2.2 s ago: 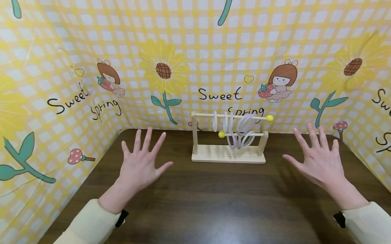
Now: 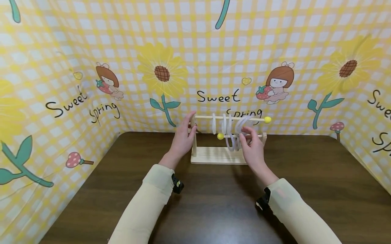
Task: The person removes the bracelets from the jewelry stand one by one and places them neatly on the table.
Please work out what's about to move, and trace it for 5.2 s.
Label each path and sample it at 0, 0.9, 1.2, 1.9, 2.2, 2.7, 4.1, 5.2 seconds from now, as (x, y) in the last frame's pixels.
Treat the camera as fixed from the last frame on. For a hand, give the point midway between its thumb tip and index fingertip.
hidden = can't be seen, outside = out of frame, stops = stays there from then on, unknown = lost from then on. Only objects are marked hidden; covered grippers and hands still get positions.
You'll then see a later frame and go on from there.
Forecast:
lavender bangle bracelet: (246, 125) (249, 125) (252, 126) (257, 128) (258, 127) (264, 123) (287, 144) (232, 163)
right hand: (234, 131) (239, 129) (245, 128) (255, 125) (258, 124) (265, 120) (290, 139) (230, 156)

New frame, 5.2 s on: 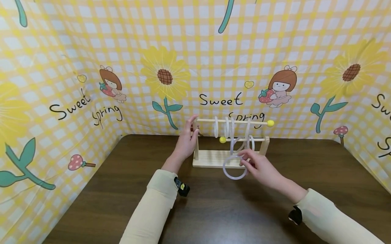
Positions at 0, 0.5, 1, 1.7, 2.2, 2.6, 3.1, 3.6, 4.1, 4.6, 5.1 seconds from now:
lavender bangle bracelet: (235, 167) (219, 173) (213, 178) (210, 185) stops
right hand: (232, 159) (214, 163) (207, 168) (205, 174) (204, 175) (206, 175) (213, 176) (229, 164) (246, 154) (256, 144) (253, 137)

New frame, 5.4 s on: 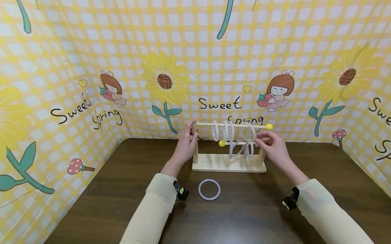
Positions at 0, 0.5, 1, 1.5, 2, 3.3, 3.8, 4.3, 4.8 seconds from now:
pale pink-lilac bangle bracelet: (247, 132) (248, 132) (253, 133) (259, 134) (261, 133) (285, 131) (290, 138) (273, 149) (258, 157)
right hand: (248, 138) (245, 135) (252, 134) (257, 134) (261, 133) (287, 133) (292, 138) (274, 147) (258, 153)

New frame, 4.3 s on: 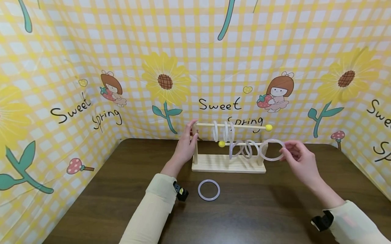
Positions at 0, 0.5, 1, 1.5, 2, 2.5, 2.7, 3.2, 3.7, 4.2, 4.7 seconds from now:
pale pink-lilac bangle bracelet: (272, 150) (258, 157) (247, 168) (240, 177) (236, 184) (234, 185) (232, 188) stops
right hand: (274, 147) (258, 154) (245, 162) (237, 168) (232, 175) (227, 175) (226, 177) (223, 179) (223, 179) (223, 177) (229, 149)

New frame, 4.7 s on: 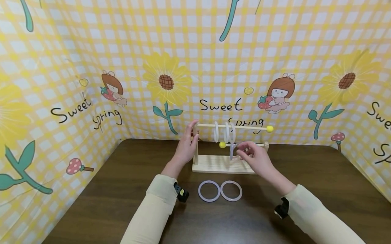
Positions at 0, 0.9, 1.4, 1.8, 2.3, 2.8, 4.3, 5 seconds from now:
pale pinkish-white bangle bracelet: (233, 132) (233, 133) (240, 134) (247, 134) (255, 136) (261, 137) (274, 133) (285, 145)
right hand: (230, 150) (226, 138) (235, 136) (243, 135) (253, 135) (261, 135) (276, 134) (289, 144)

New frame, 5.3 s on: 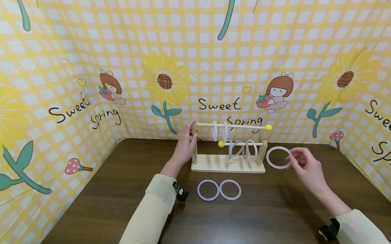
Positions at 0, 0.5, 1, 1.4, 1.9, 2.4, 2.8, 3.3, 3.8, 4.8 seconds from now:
pale pinkish-white bangle bracelet: (279, 157) (272, 175) (265, 186) (260, 188) (254, 190) stops
right hand: (282, 154) (270, 168) (260, 177) (254, 178) (248, 181) (247, 182) (246, 182) (242, 171) (235, 154) (221, 137)

